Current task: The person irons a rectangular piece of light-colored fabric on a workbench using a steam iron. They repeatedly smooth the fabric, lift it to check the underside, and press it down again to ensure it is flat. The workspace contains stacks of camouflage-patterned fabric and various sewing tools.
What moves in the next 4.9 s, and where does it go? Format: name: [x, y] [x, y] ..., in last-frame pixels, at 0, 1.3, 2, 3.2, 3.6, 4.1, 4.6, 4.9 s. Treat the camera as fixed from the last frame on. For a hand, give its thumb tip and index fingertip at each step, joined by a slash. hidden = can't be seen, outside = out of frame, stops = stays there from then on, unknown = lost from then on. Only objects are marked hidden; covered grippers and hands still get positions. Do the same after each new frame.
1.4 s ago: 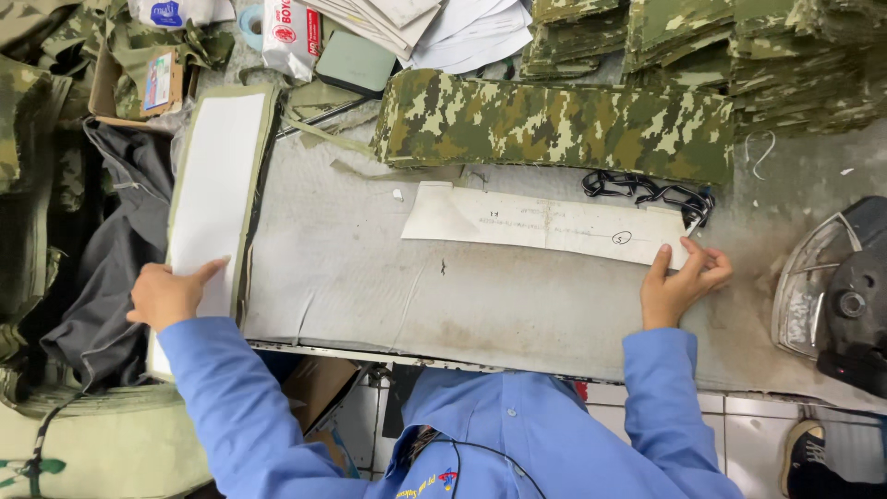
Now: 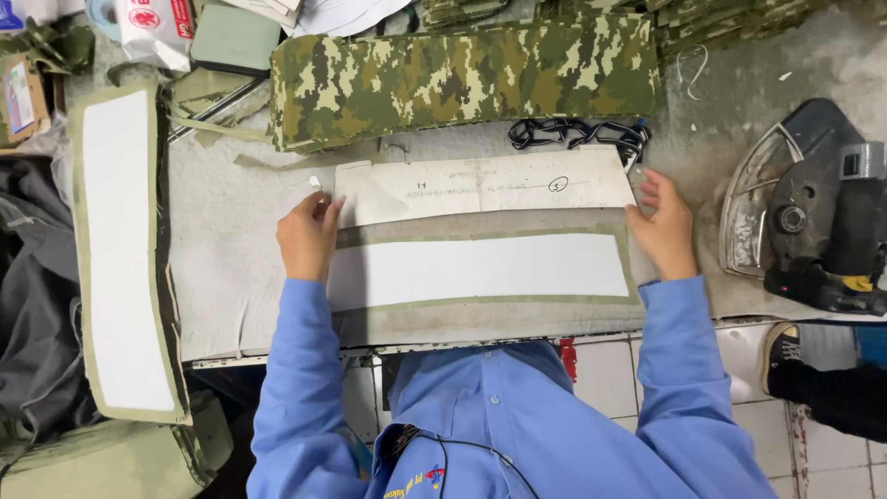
white paper collar template: [481, 186] [474, 271] [471, 269] [429, 265] [447, 265] [459, 269] [465, 263] [465, 263]
black thread snips with lanyard: [632, 155] [632, 155] [491, 175] [346, 211] [441, 209] [579, 197] stops
left hand: [339, 205]/[323, 197] [333, 281]/[325, 277] [334, 276]/[333, 273] [347, 281]/[349, 266] [359, 278]/[352, 266] [521, 241]/[517, 221] [558, 232]/[556, 230] [559, 233]/[557, 233]
right hand: [627, 205]/[645, 172] [622, 268]/[617, 255] [511, 178]/[507, 174] [362, 234]/[366, 208] [452, 229]/[458, 196] [572, 216]/[580, 187] stops

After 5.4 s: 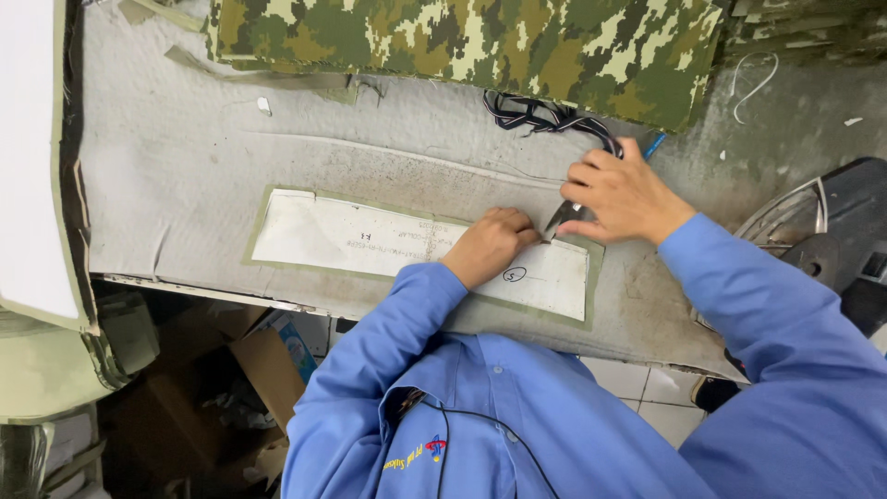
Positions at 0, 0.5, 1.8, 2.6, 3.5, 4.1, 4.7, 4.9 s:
white paper collar template: [421, 251] [425, 245] [367, 252] [321, 250] [436, 254] [424, 253] [422, 142] [415, 140]
black thread snips with lanyard: [568, 212] [596, 166] stops
steam iron: [807, 256] [798, 287] [471, 237] [426, 222] [789, 288] [783, 281] stops
left hand: [534, 237]/[532, 240] [527, 251]/[536, 243] [328, 215]/[339, 209] [279, 217]/[276, 200] [276, 229]/[268, 217] [250, 231]/[255, 230] [232, 211]/[199, 185] [263, 229]/[217, 205]
right hand: [558, 227]/[571, 191] [860, 262]/outside [383, 249]/[385, 197] [315, 240]/[311, 186] [817, 253]/outside [536, 280]/[575, 263] [473, 138]/[497, 126] [452, 144]/[468, 128]

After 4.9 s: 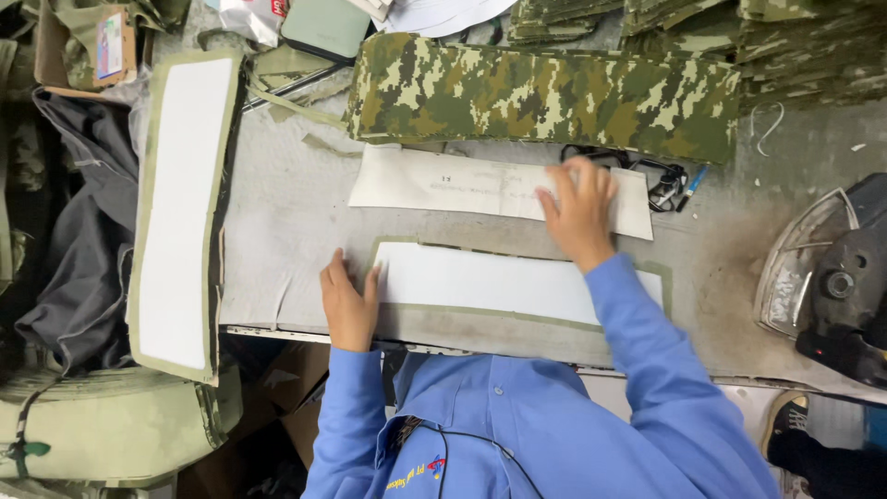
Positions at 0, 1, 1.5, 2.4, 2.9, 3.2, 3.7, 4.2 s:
white paper collar template: [499, 189] [501, 184] [501, 184] [501, 184] [500, 190] [498, 187] [499, 202] [508, 286]
camouflage collar piece with white interfacing: [513, 283] [543, 94] [537, 99] stops
camouflage collar piece with white interfacing: [180, 211] [180, 211] [180, 197] [518, 341] [508, 305] stops
left hand: [378, 270]/[339, 252] [471, 51]/[443, 45] [193, 191]/[148, 212] [458, 313]/[466, 299] [373, 212]/[354, 191] [360, 172]/[352, 170] [357, 204]/[350, 201] [372, 268]/[364, 266]
right hand: [538, 186]/[548, 173] [699, 119]/[720, 101] [619, 231]/[636, 217] [598, 330]/[596, 315] [661, 251]/[679, 250] [654, 216]/[660, 202] [642, 204]/[658, 189] [648, 312]/[650, 297]

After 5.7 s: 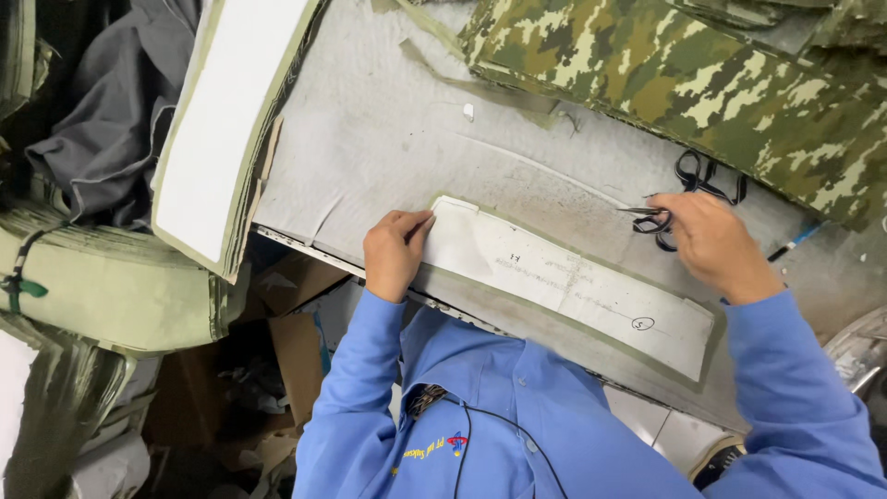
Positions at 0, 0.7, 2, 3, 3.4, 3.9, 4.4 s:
white paper collar template: [568, 284] [544, 272] [550, 275] [574, 277] [566, 279] [573, 287] [510, 267]
black thread snips with lanyard: [651, 213] [486, 172] [703, 272] [743, 238] stops
steam iron: [859, 353] [859, 353] [859, 353] [859, 353] [795, 381] [684, 326] [594, 268]
left hand: [429, 220]/[431, 214] [457, 233]/[467, 221] [636, 281]/[639, 272] [661, 299]/[672, 294] [656, 298]/[663, 293] [575, 271]/[583, 267] [486, 227]/[499, 224]
right hand: [677, 216]/[653, 206] [482, 191]/[495, 170] [694, 283]/[702, 260] outside [851, 378]/[881, 364] [700, 339]/[713, 306] [586, 271]/[599, 240]

